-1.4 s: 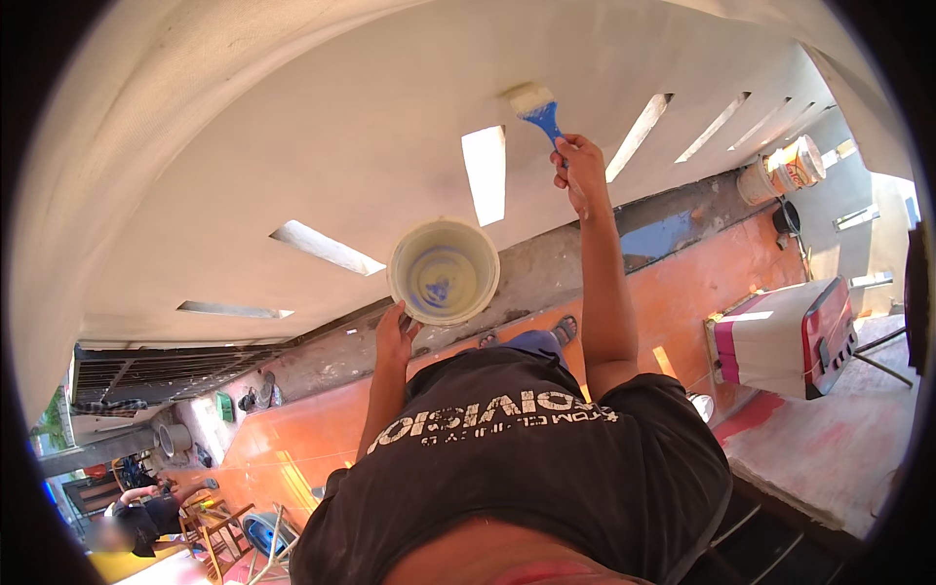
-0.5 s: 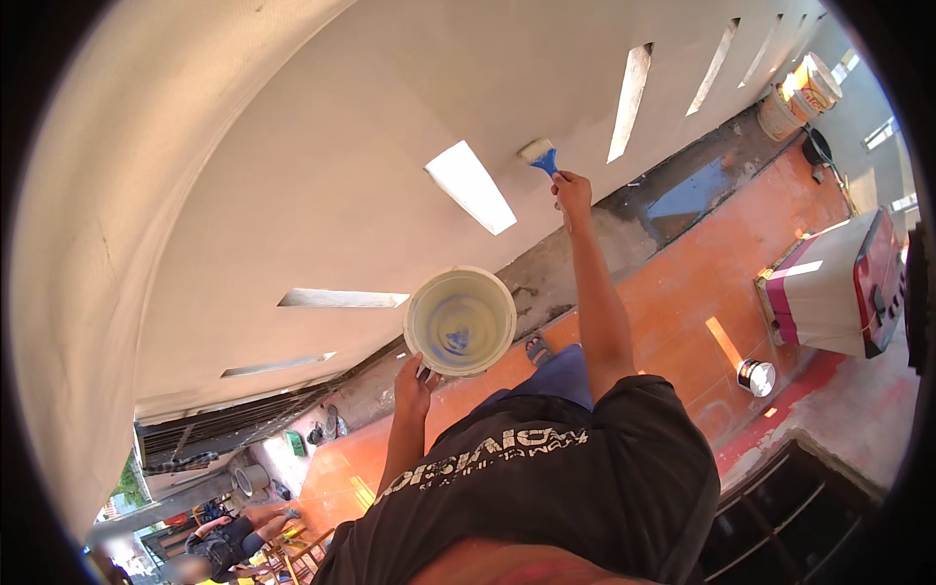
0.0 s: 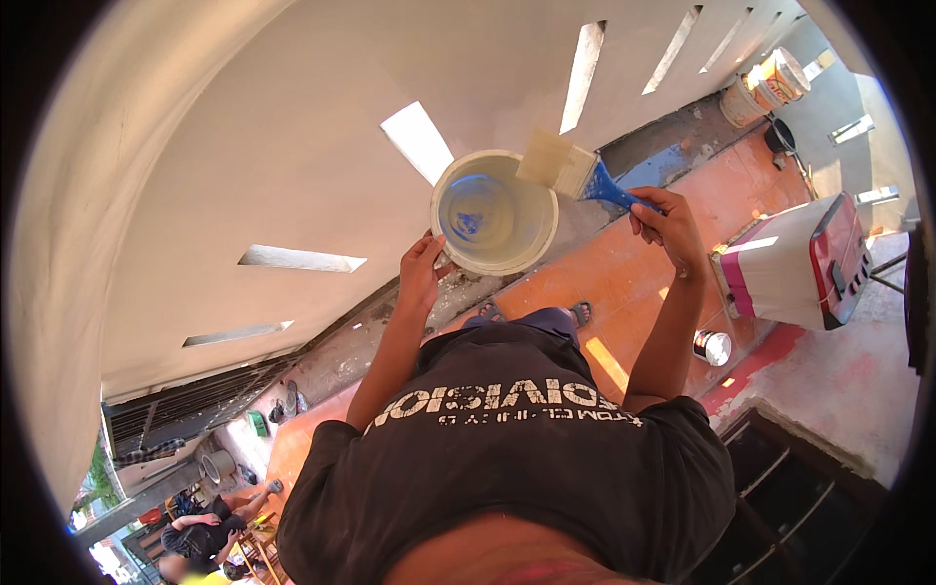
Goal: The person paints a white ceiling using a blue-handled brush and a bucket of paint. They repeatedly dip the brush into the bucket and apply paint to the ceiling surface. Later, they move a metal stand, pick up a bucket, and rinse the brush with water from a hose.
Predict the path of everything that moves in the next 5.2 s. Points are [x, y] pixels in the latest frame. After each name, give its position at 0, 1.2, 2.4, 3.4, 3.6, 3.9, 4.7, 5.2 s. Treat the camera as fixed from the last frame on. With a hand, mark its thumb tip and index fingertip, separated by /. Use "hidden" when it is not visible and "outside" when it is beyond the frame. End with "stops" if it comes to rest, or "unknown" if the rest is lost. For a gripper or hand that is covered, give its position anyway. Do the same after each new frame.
small plastic paint bucket: [494, 212] [736, 227] [784, 175] [701, 134] [672, 116] [628, 112] [581, 147] [623, 147]
blue-handled paintbrush: [594, 180] [732, 215] [761, 184] [722, 141] [714, 104] outside outside [650, 94]
left hand: [439, 237]/[441, 238] [698, 212]/[696, 212] [758, 161]/[756, 165] [675, 151]/[672, 153] [642, 135]/[640, 137] [594, 136]/[592, 139] [553, 183]/[553, 185] [600, 184]/[599, 185]
right hand: [634, 205]/[624, 197] [743, 241]/[737, 235] [777, 200]/[768, 197] [745, 158]/[736, 155] [741, 128]/[729, 124] [688, 24]/[675, 17] [624, 2]/outside [662, 122]/[654, 124]

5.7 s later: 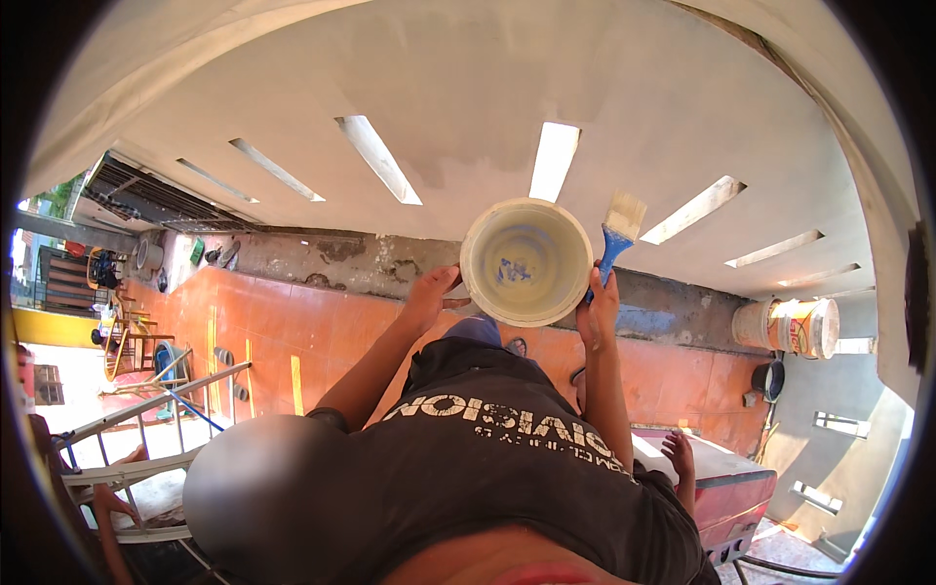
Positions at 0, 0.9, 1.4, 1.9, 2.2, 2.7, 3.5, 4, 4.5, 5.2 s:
small plastic paint bucket: [526, 262] [562, 267] [551, 252] [527, 251] [531, 258] [547, 267] [546, 287] [548, 283] [493, 241] [403, 233]
blue-handled paintbrush: [616, 240] [644, 265] [630, 253] [608, 255] [612, 266] [625, 280] [622, 301] [624, 288] [582, 211] [552, 36]
left hand: [452, 271]/[461, 275] [390, 427]/[393, 422] [385, 400]/[388, 396] [371, 390]/[375, 387] [366, 386]/[370, 384] [362, 379]/[367, 377] [354, 378]/[359, 378] [349, 401]/[354, 401] [432, 252]/[437, 252] [351, 250]/[360, 240]
right hand: [597, 269]/[594, 263] [625, 285]/[623, 279] [611, 273]/[609, 266] [588, 275]/[587, 268] [590, 285]/[590, 278] [603, 299]/[603, 291] [600, 318]/[600, 308] [603, 309]/[601, 299] [563, 245]/[563, 238] [546, 83]/[541, 74]

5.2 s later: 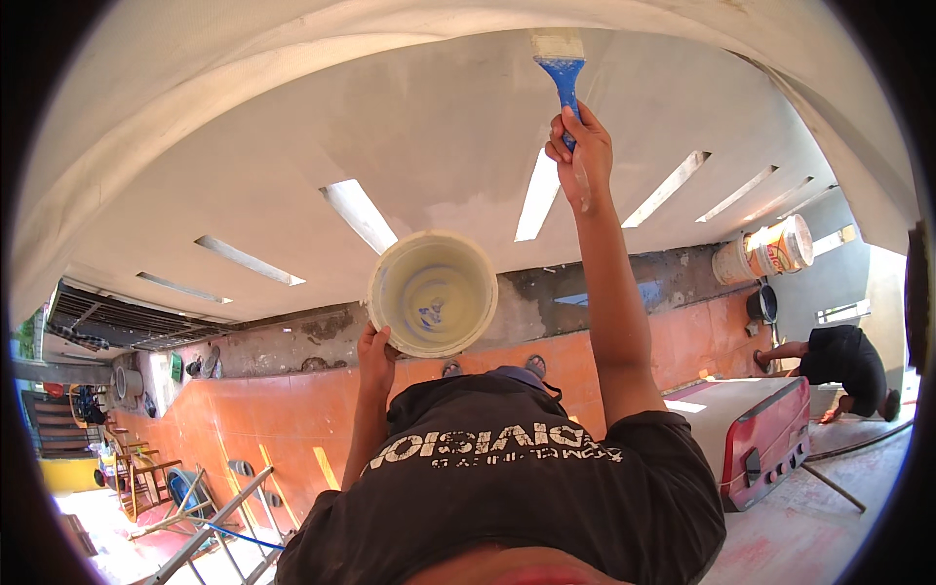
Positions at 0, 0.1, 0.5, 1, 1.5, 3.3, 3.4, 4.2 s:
small plastic paint bucket: [433, 294] [426, 296] [411, 311] [420, 296] [464, 273] [504, 251] [506, 250] [511, 250]
blue-handled paintbrush: [562, 67] [543, 86] [562, 123] [547, 210] [612, 126] [631, 159] [645, 139] [686, 91]
left hand: [385, 327]/[387, 314] [379, 326]/[382, 315] [366, 333]/[368, 327] [374, 318]/[375, 314] [415, 294]/[415, 292] [461, 278]/[459, 268] [464, 275]/[462, 265] [464, 260]/[468, 251]
right hand: [566, 114]/[556, 106] [543, 123]/[538, 115] [563, 146]/[561, 147] [547, 215]/[548, 217] [618, 154]/[610, 145] [633, 191]/[625, 189] [648, 175]/[639, 170] [695, 128]/[684, 118]

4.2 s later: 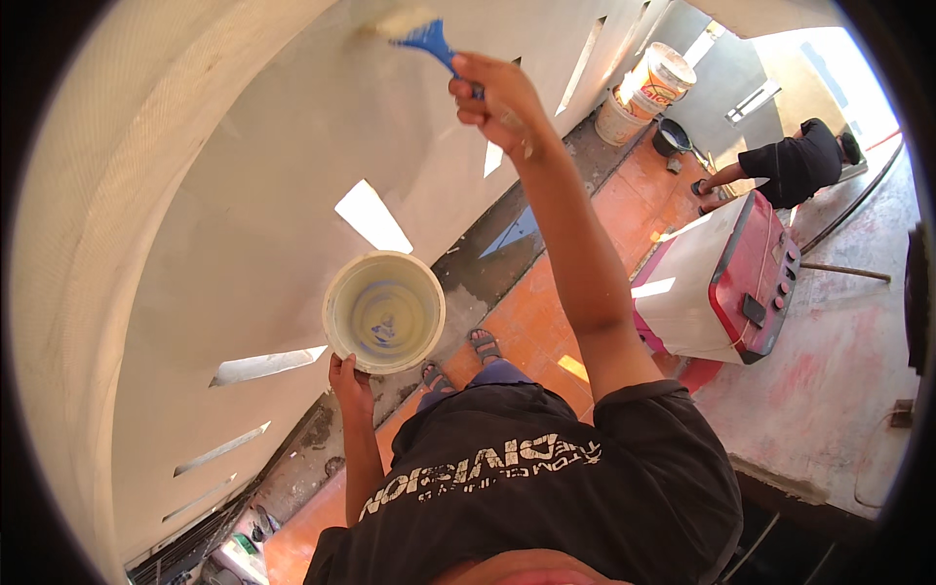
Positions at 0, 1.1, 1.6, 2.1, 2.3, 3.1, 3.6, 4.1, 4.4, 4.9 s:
small plastic paint bucket: [383, 312] [372, 337] [365, 337] [359, 332] [360, 331] [402, 294] [415, 311] [403, 331] [392, 358] [363, 389]
blue-handled paintbrush: [424, 37] [382, 178] [295, 180] [325, 55] [378, 133] [440, 142] outside [436, 204] [401, 112] [423, 225]
left hand: [351, 355]/[348, 343] [330, 371]/[331, 360] [324, 369]/[323, 360] [321, 368]/[320, 357] [323, 365]/[321, 354] [373, 342]/[370, 331] [392, 362]/[387, 353] [385, 385]/[377, 372] [370, 406]/[364, 394] [342, 438]/[336, 426]
right hand: [461, 73]/[444, 68] [395, 185]/[391, 173] [323, 214]/[316, 197] [360, 99]/[349, 80] [400, 166]/[394, 153] [457, 164]/[447, 157] [488, 38]/[467, 26] [445, 211]/[440, 210] [427, 156]/[414, 143] [433, 234]/[427, 233]

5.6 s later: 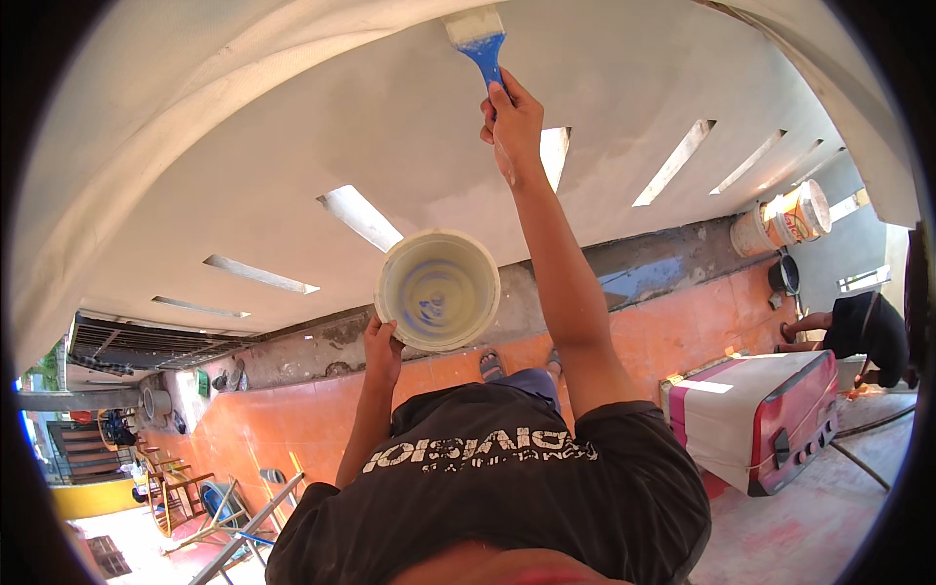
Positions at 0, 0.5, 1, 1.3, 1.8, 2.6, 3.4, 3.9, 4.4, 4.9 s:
small plastic paint bucket: [437, 290] [406, 310] [392, 296] [396, 283] [425, 259] [398, 280] [377, 270] [417, 274] [386, 260] [465, 234]
blue-handled paintbrush: [483, 48] [496, 116] [512, 238] [533, 229] [404, 246] [403, 286] [390, 281] [407, 290] [402, 256] [503, 236]
left hand: [391, 321]/[394, 309] [371, 345]/[373, 335] [357, 337]/[355, 328] [364, 328]/[361, 322] [393, 305]/[388, 303] [388, 329]/[380, 324] [372, 322]/[365, 320] [396, 319]/[389, 314] [376, 307]/[369, 308] [431, 272]/[424, 269]
right hand: [495, 96]/[490, 81] [507, 146]/[500, 137] [513, 241]/[511, 236] [559, 255]/[549, 243] [436, 260]/[421, 252] [426, 293]/[429, 288] [426, 270]/[418, 266] [421, 278]/[423, 277] [436, 254]/[425, 250] [534, 253]/[527, 254]

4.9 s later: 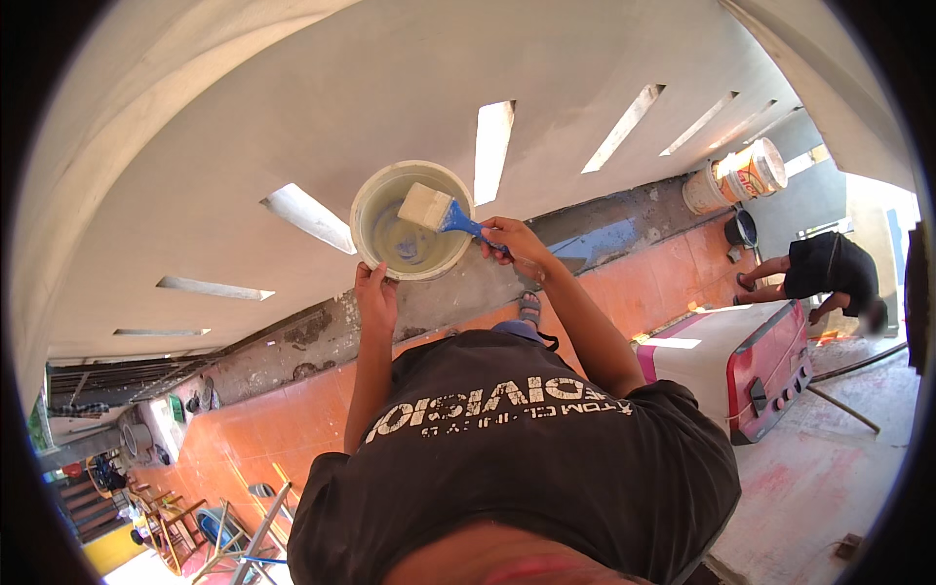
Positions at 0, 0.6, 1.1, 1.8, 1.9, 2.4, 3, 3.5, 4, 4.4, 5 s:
small plastic paint bucket: [412, 219] [510, 178] [498, 187] [494, 185] [493, 187] [496, 182] [500, 187] [493, 201] [512, 189] [513, 190] [525, 184]
blue-handled paintbrush: [452, 218] [650, 84] [612, 127] [585, 171] [592, 136] [616, 60] [655, 13] [569, 186] [669, 62] [606, 164] [668, 28]
left hand: [382, 263]/[375, 261] [473, 213]/[468, 206] [473, 226]/[464, 218] [472, 226]/[463, 218] [471, 227]/[461, 220] [474, 223]/[464, 215] [476, 229]/[467, 221] [471, 243]/[461, 233] [488, 230]/[479, 219] [489, 229]/[480, 219] [498, 219]/[491, 210]
right hand: [485, 231]/[478, 233] [660, 120]/[655, 115] [624, 139]/[620, 140] [589, 173]/[586, 175] [600, 148]/[596, 150] [624, 95]/[618, 94] [663, 62]/[655, 58] [572, 189]/[571, 192] [677, 96]/[670, 94] [612, 171]/[612, 174] [677, 63]/[665, 59]

